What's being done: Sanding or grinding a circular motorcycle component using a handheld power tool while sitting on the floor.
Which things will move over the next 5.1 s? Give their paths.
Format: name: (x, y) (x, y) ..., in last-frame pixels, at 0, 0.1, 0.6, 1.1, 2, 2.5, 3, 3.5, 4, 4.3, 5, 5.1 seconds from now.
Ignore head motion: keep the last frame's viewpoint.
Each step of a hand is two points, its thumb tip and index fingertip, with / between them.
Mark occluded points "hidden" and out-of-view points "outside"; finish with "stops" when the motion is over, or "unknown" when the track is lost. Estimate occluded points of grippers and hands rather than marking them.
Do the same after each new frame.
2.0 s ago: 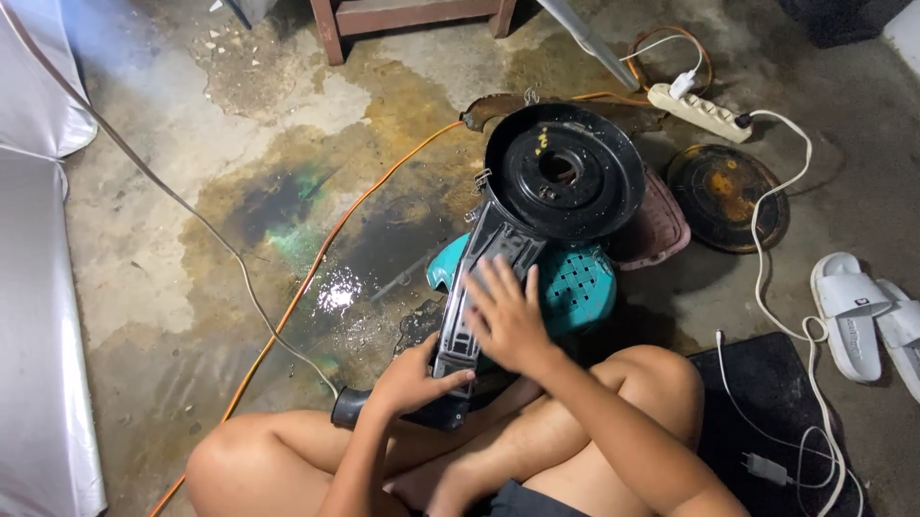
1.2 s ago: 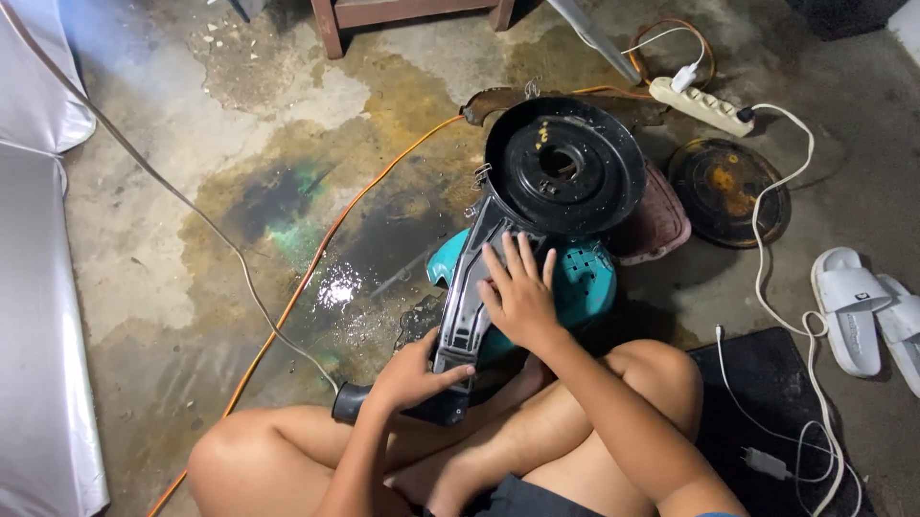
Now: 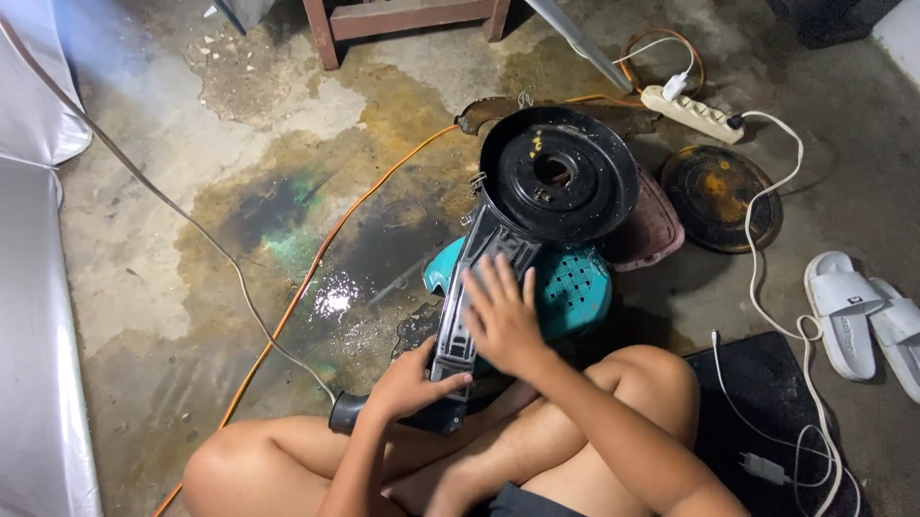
right hand: (467, 312)/(462, 272) (460, 321)/(454, 283) (477, 289)/(478, 250) (462, 317)/(456, 278) (467, 309)/(462, 271) (478, 292)/(481, 254) (458, 328)/(451, 288) (468, 310)/(464, 271) (469, 307)/(468, 268) (475, 294)/(475, 255) (461, 311)/(462, 268) (459, 314)/(463, 273)

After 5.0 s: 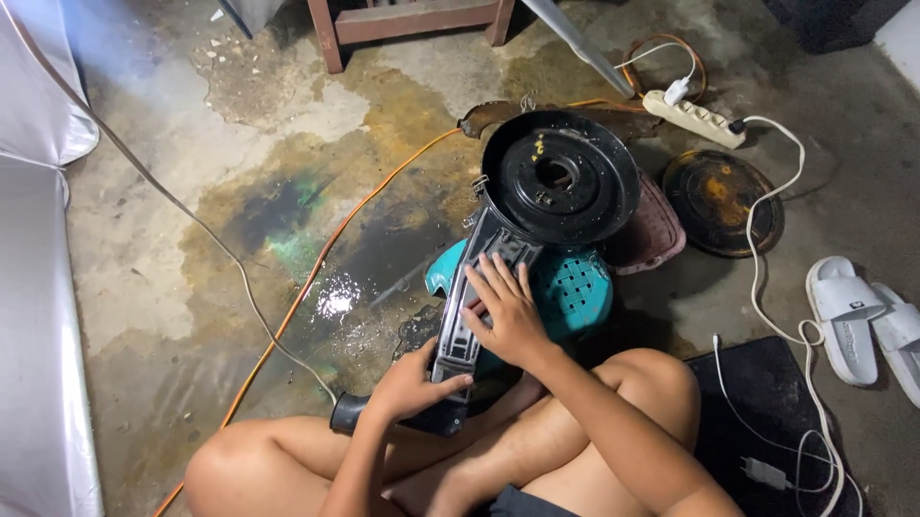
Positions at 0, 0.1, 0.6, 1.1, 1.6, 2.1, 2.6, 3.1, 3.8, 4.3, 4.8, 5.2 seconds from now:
small reddish-brown sandpaper piece: (482, 307) (480, 307) (498, 283) (509, 257) (478, 299) (509, 259) (624, 180) hidden hidden (633, 196) (459, 297) (478, 280)
left hand: (468, 381)/(438, 343) (466, 382)/(437, 343) (466, 380)/(437, 342) (466, 382)/(436, 344) (463, 382)/(439, 346) (477, 380)/(470, 326) (500, 375)/(480, 317) (505, 380)/(476, 319) (508, 368)/(483, 310) (500, 370)/(477, 315) (480, 394)/(469, 337) (441, 372)/(443, 355)
right hand: (463, 310)/(464, 268) (461, 313)/(465, 273) (454, 345)/(452, 296) (467, 309)/(466, 264) (454, 359)/(438, 327) (504, 275)/(492, 263) (635, 162)/(620, 169) (657, 219)/(649, 224) (618, 224)/(619, 225) (625, 190)/(626, 186) (472, 302)/(456, 289) (473, 324)/(450, 306)

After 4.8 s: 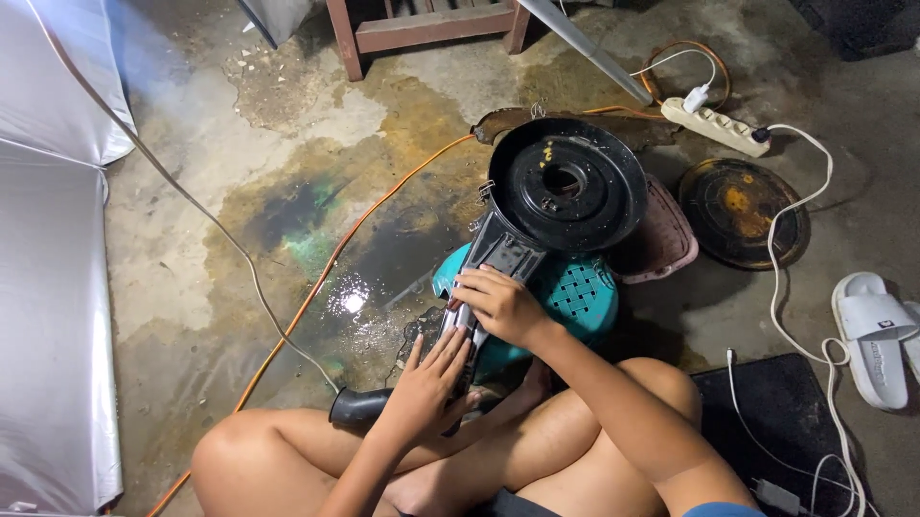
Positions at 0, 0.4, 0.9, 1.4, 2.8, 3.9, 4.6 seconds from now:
small reddish-brown sandpaper piece: (459, 299) (479, 282) (458, 297) (467, 297) (459, 309) (481, 314) (473, 323)
left hand: (477, 396)/(468, 339) (437, 372)/(439, 356) (435, 369)/(433, 351) (437, 377)/(429, 356) stops
right hand: (472, 304)/(456, 291) (472, 326)/(450, 307) (447, 343)/(439, 324) (445, 343)/(440, 327) (438, 360)/(426, 338) (454, 367)/(447, 353) (450, 374)/(442, 358)

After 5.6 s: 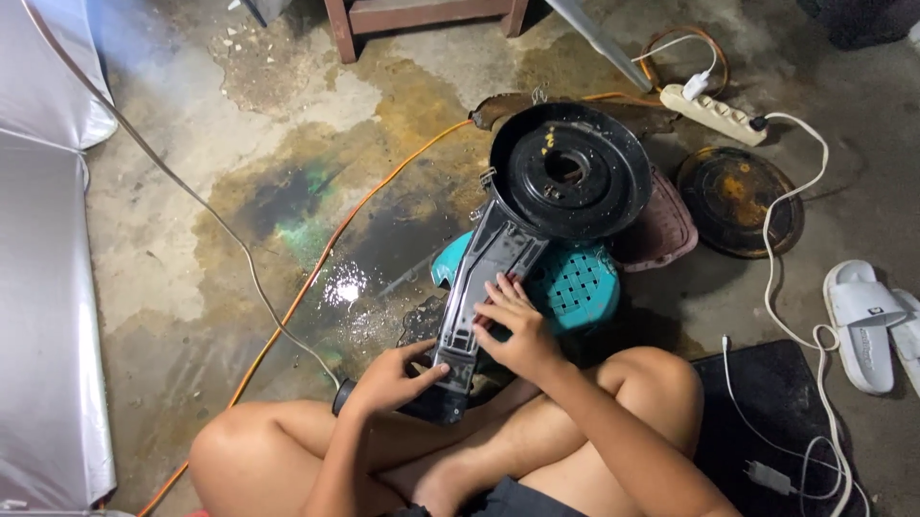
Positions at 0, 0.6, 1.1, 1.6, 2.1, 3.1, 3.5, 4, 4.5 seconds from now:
small reddish-brown sandpaper piece: (507, 283) (502, 284) (491, 315) (505, 300) (500, 293) (500, 277) (508, 274) (507, 279) (478, 310)
left hand: (439, 371)/(431, 346) (439, 369)/(430, 345) (439, 368)/(430, 346) (439, 368)/(430, 344) (437, 372)/(432, 329) (425, 370)/(437, 303) stops
right hand: (476, 327)/(475, 309) (474, 326)/(476, 312) (459, 363)/(462, 348) (471, 334)/(474, 323) (470, 322)/(471, 310) (478, 338)/(466, 305) (472, 339)/(467, 293) (476, 334)/(468, 299) (458, 367)/(448, 336)

